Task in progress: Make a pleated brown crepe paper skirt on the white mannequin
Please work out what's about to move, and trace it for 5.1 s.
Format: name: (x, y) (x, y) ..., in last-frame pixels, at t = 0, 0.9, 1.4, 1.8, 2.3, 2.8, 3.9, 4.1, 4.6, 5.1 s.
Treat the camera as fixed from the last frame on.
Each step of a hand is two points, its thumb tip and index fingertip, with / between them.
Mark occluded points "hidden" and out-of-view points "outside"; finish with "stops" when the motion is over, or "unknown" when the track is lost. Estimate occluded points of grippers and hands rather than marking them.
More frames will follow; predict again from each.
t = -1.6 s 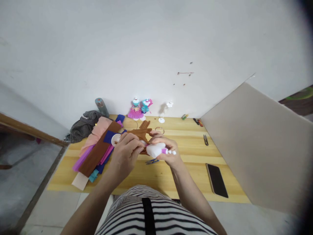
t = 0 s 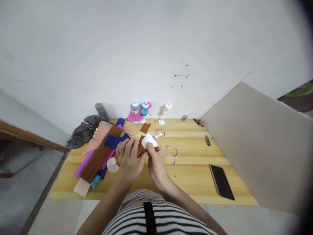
white mini mannequin on a stand: (148, 142) (122, 138) (124, 138) (126, 138) (128, 139) (130, 141) (131, 139) (132, 138) (134, 138) (134, 134)
pleated brown crepe paper skirt: (139, 149) (133, 156) (132, 158) (134, 159) (136, 160) stops
left hand: (144, 151)/(139, 139) (122, 145)/(130, 139) (122, 142)/(130, 140) (126, 143)/(132, 139) (128, 143)/(133, 138) (129, 146)/(134, 141) (131, 143)/(136, 140) (131, 142)/(136, 140) (132, 142)/(137, 138) (136, 141)/(139, 137)
right hand: (147, 143)/(147, 142) (132, 146)/(141, 126) (132, 149)/(132, 150) (131, 147)/(129, 149) (132, 147)/(131, 146) (131, 147)/(138, 147) (136, 144)/(139, 146) (137, 144)/(139, 146) (137, 144)/(138, 146) (137, 140)/(138, 142)

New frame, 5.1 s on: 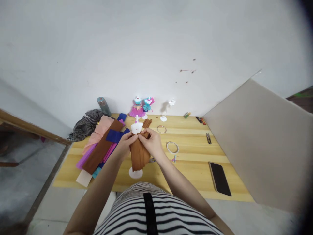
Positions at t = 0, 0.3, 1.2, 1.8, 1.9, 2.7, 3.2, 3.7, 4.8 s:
white mini mannequin on a stand: (136, 129) (134, 125) (135, 133) (137, 131) (138, 128) (136, 127) (123, 131) (123, 138) (138, 127)
pleated brown crepe paper skirt: (139, 153) (140, 150) (143, 152) (144, 151) (144, 152) (140, 147) (136, 139) (138, 144) (141, 155)
left hand: (138, 135)/(141, 132) (135, 131)/(139, 130) (137, 142)/(143, 133) (138, 138)/(143, 130) (139, 135)/(143, 129) (140, 132)/(140, 132) (128, 136)/(132, 129) (128, 144)/(133, 135) (137, 133)/(142, 129)
right hand: (139, 135)/(141, 136) (142, 134)/(144, 135) (146, 139)/(145, 142) (142, 136)/(141, 134) (141, 135)/(141, 135) (138, 134)/(141, 135) (143, 144)/(137, 144) (141, 143)/(137, 141) (142, 135)/(147, 137)

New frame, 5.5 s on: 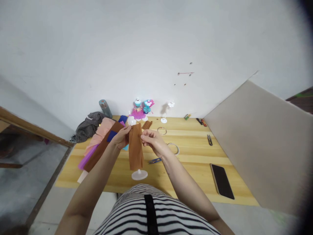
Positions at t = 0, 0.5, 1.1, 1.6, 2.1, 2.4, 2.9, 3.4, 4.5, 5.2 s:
white mini mannequin on a stand: (132, 122) (137, 122) (130, 118) (129, 122) (136, 122) (138, 121) (143, 121) (150, 130) (163, 129) (168, 131)
pleated brown crepe paper skirt: (136, 148) (138, 145) (130, 144) (137, 148) (144, 146) (144, 146) (145, 145) (144, 138) (151, 144) (156, 138)
left hand: (133, 126)/(135, 129) (139, 127)/(138, 127) (133, 122)/(133, 121) (132, 125)/(134, 124) (138, 128)/(138, 121) (141, 127)/(141, 121) (146, 129)/(145, 123) (146, 133)/(145, 128) (143, 139)/(144, 140) (151, 145)/(156, 143)
right hand: (141, 136)/(143, 138) (142, 130)/(143, 131) (145, 133)/(145, 132) (143, 139)/(140, 139) (143, 136)/(144, 134) (145, 133)/(146, 132) (148, 130)/(148, 127) (148, 134)/(160, 117) (168, 130)/(161, 119) (173, 132)/(165, 118)

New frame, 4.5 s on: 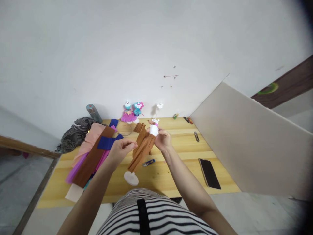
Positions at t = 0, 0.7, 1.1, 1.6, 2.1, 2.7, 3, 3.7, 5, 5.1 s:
white mini mannequin on a stand: (154, 131) (158, 133) (158, 133) (157, 133) (155, 129) (139, 126) (135, 125) (133, 128) (134, 137) (133, 136)
pleated brown crepe paper skirt: (142, 148) (146, 142) (144, 149) (146, 140) (145, 145) (136, 151) (136, 150) (139, 149) (140, 156) (140, 156)
left hand: (134, 144)/(136, 145) (143, 150)/(147, 147) (142, 144)/(144, 144) (147, 142)/(149, 142) (145, 137)/(147, 138) (139, 132)/(142, 133) (134, 130)/(137, 133) (134, 134)/(136, 134) (136, 139)/(137, 140) (136, 139)/(137, 139)
right hand: (158, 132)/(150, 122) (163, 134)/(154, 121) (163, 134)/(154, 125) (162, 135)/(154, 126) (160, 134)/(153, 124) (144, 124)/(142, 121) (144, 129)/(138, 130) (143, 135)/(141, 134) (136, 145)/(137, 144) (136, 145)/(136, 143)

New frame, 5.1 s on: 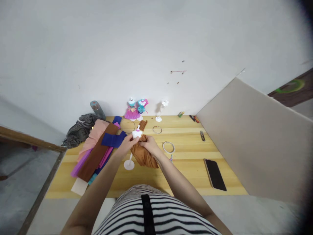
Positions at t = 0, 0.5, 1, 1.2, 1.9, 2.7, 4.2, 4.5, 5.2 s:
pleated brown crepe paper skirt: (144, 155) (143, 158) (144, 160) (144, 160) (146, 160) (151, 158) (148, 152) stops
right hand: (140, 143)/(139, 141) (137, 145)/(137, 143) (135, 149)/(136, 146) (135, 150)/(137, 148) (137, 151)/(138, 149) (147, 147)/(148, 144) (147, 140)/(152, 140) (148, 140)/(152, 141) (145, 141)/(149, 144)

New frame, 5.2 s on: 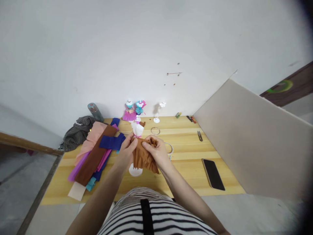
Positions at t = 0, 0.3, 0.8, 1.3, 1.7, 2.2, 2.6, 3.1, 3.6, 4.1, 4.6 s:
pleated brown crepe paper skirt: (144, 156) (144, 155) (144, 154) (144, 154) (144, 154) (142, 153) (140, 153) stops
right hand: (142, 142)/(146, 145) (142, 141)/(145, 142) (143, 139)/(146, 142) (143, 140)/(144, 140) (142, 140)/(144, 141) (141, 140)/(143, 143) (140, 140)/(142, 142) (141, 140)/(144, 143) (141, 142)/(143, 145) (139, 142)/(141, 144) (138, 142)/(140, 143)

